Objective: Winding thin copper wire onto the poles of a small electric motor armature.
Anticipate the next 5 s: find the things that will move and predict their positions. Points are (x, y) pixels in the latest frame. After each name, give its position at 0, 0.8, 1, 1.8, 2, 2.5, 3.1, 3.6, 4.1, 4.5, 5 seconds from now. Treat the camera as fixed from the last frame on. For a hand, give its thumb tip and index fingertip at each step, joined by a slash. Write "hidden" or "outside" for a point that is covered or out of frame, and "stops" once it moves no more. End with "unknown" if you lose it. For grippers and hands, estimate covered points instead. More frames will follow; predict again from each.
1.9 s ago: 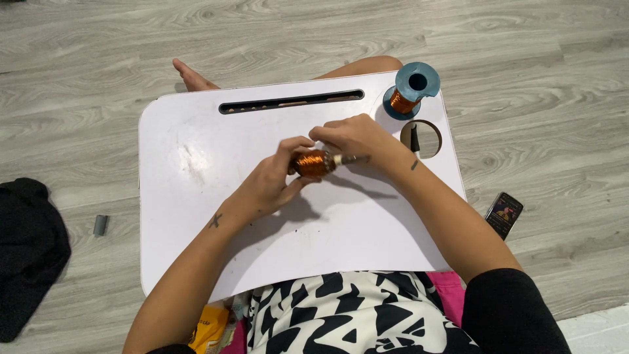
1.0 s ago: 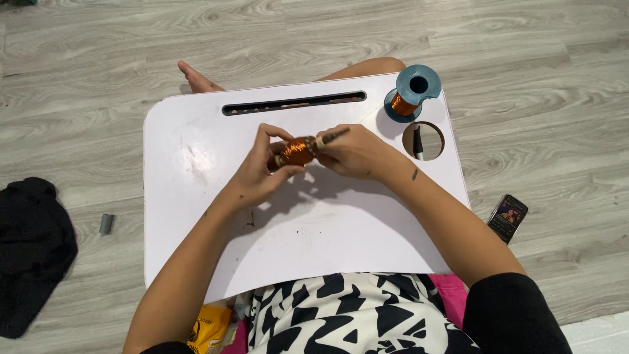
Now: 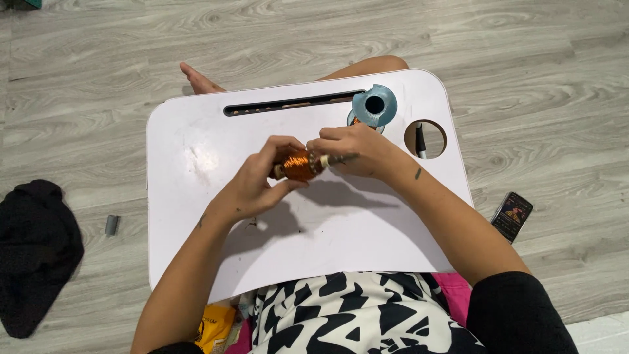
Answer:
copper-wound motor armature: (300, 165) (275, 132) (273, 132) (273, 126) (267, 127) (277, 130) (266, 125) (261, 115) (257, 123) (260, 126) (245, 121)
left hand: (303, 180)/(299, 144) (288, 145)/(283, 120) (286, 143)/(282, 121) (282, 130)/(274, 107) (278, 129)/(271, 107) (296, 141)/(276, 114) (285, 130)/(262, 110) (281, 125)/(263, 100) (277, 126)/(256, 110) (281, 129)/(256, 115) (265, 118)/(243, 112)
right hand: (315, 147)/(321, 148) (313, 142)/(317, 146) (315, 143)/(317, 145) (317, 146)/(316, 143) (315, 145)/(314, 140) (323, 141)/(322, 137) outside outside/(377, 352) outside/(387, 339) (402, 145)/(378, 133) (353, 102)/(349, 75)

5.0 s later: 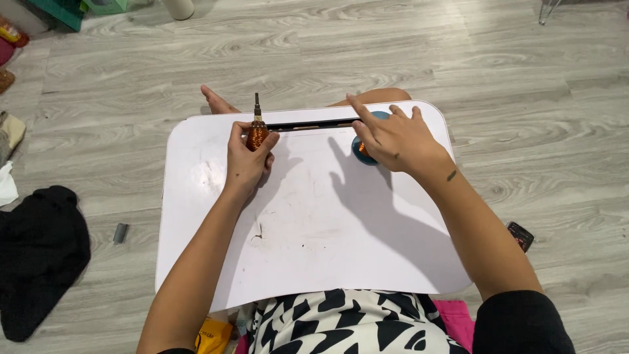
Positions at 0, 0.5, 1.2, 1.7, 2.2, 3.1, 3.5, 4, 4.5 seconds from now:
copper-wound motor armature: (258, 136) (113, 115) (215, 128) (295, 154) (308, 169) (313, 164) (316, 176) (327, 183) (312, 173)
blue spool of copper wire: (369, 141) (425, 130) (437, 118) stops
left hand: (276, 135)/(257, 128) (138, 108)/(104, 107) (246, 135)/(209, 112) (312, 164)/(298, 146) (314, 186)/(315, 156) (312, 172)/(314, 150) (307, 175)/(317, 157) (321, 182)/(325, 169) (305, 174)/(311, 159)
right hand: (358, 125)/(355, 101) (424, 107)/(424, 74) (374, 127)/(370, 87) (327, 170)/(316, 161) (329, 168)/(322, 168) (331, 179)/(326, 178) (330, 173)/(324, 174) (340, 161)/(327, 159) (326, 170)/(327, 170)

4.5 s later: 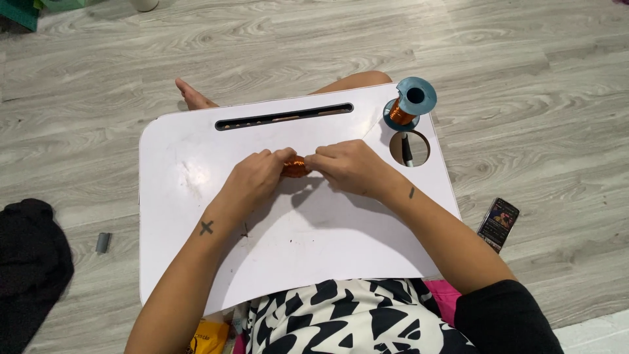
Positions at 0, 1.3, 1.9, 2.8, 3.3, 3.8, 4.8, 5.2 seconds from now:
copper-wound motor armature: (295, 166) (313, 177) (281, 142) (311, 179) (311, 177) (285, 154) (93, 94) (24, 105)
blue spool of copper wire: (409, 104) (409, 104) (409, 104) (409, 104) (409, 104) (355, 126) (382, 120) (395, 118)
left hand: (287, 168)/(292, 152) (304, 178)/(314, 162) (283, 156)/(279, 126) (300, 178)/(311, 160) (304, 176)/(315, 160) (295, 166)/(290, 140) (114, 100)/(104, 90) (53, 111)/(44, 113)
right hand: (308, 163)/(310, 163) (322, 150)/(316, 152) (306, 170)/(303, 169) (320, 150)/(312, 155) (319, 150)/(314, 148) (333, 131)/(350, 124) (370, 99)/(399, 136) (384, 101)/(406, 127)

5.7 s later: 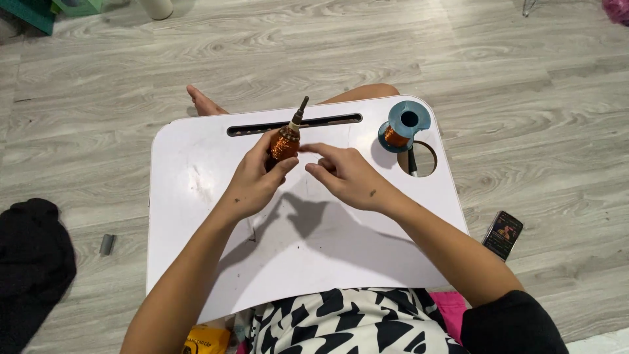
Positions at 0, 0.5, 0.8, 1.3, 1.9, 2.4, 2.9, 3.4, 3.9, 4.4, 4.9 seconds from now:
copper-wound motor armature: (285, 144) (314, 213) (287, 171) (294, 168) (289, 146) (317, 186) (293, 159) (221, 120) (25, 82) (157, 110) (279, 136)
blue spool of copper wire: (403, 127) (403, 127) (403, 127) (403, 127) (403, 127) (403, 127) (368, 143) (381, 139) (390, 133) (409, 121) (414, 121)
left hand: (293, 158)/(293, 133) (307, 217)/(305, 202) (278, 176)/(274, 171) (285, 169)/(284, 167) (289, 161)/(281, 136) (310, 189)/(317, 167) (300, 173)/(300, 143) (233, 132)/(232, 118) (46, 96)/(51, 91) unknown
right hand: (311, 166)/(301, 149) (321, 168)/(311, 171) (326, 219)/(315, 219) (322, 200)/(315, 201) (317, 174)/(314, 171) (328, 153)/(326, 157) (365, 116)/(377, 134) (375, 119)/(406, 147) (381, 114)/(407, 135) (404, 100)/(428, 128) (308, 167)/(298, 136)

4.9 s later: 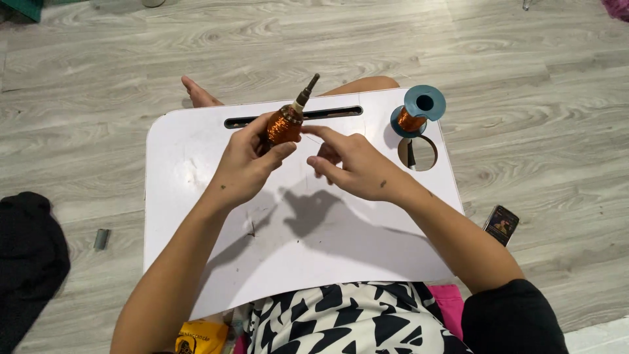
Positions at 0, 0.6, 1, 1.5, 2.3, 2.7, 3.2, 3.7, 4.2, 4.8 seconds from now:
copper-wound motor armature: (284, 126) (316, 171) (298, 151) (324, 179) (327, 180) (285, 143) (316, 170) (325, 179) (327, 179) (319, 168)
left hand: (292, 148)/(291, 115) (306, 182)/(311, 154) (297, 163)/(290, 146) (313, 178)/(315, 171) (317, 180)/(317, 172) (284, 157)/(273, 138) (308, 173)/(309, 161) (318, 187)/(326, 164) (322, 189)/(330, 165) (309, 182)/(324, 155)
right hand: (314, 157)/(304, 126) (334, 154)/(325, 156) (329, 163)/(327, 161) (334, 150)/(328, 152) (340, 147)/(332, 148) (324, 169)/(318, 167) (329, 161)/(327, 161) (337, 151)/(331, 154) (336, 153)/(330, 153) (347, 141)/(335, 143)

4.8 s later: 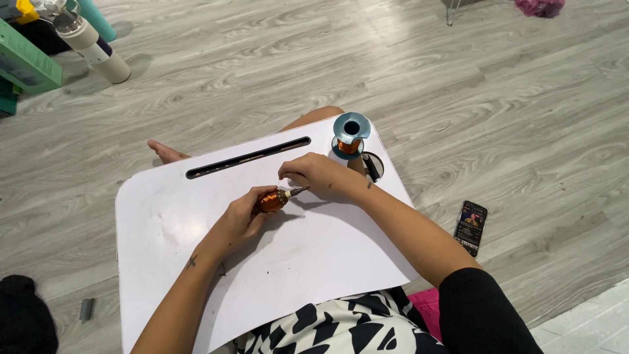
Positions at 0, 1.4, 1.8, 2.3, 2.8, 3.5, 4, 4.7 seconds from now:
copper-wound motor armature: (272, 201) (220, 183) (231, 191) (218, 192) (200, 187) (9, 184) (84, 198) (227, 193)
left hand: (266, 216)/(274, 188) (228, 195)/(220, 169) (236, 204)/(232, 176) (225, 207)/(222, 179) (208, 201)/(204, 176) (19, 191)/(21, 176) (101, 207)/(83, 176) (232, 204)/(233, 177)
right hand: (290, 173)/(280, 176) (281, 170)/(274, 153) (259, 198)/(256, 192) (314, 133)/(308, 134) (377, 97)/(377, 96) (364, 152)/(363, 150) (352, 215)/(339, 177) (254, 204)/(242, 188)

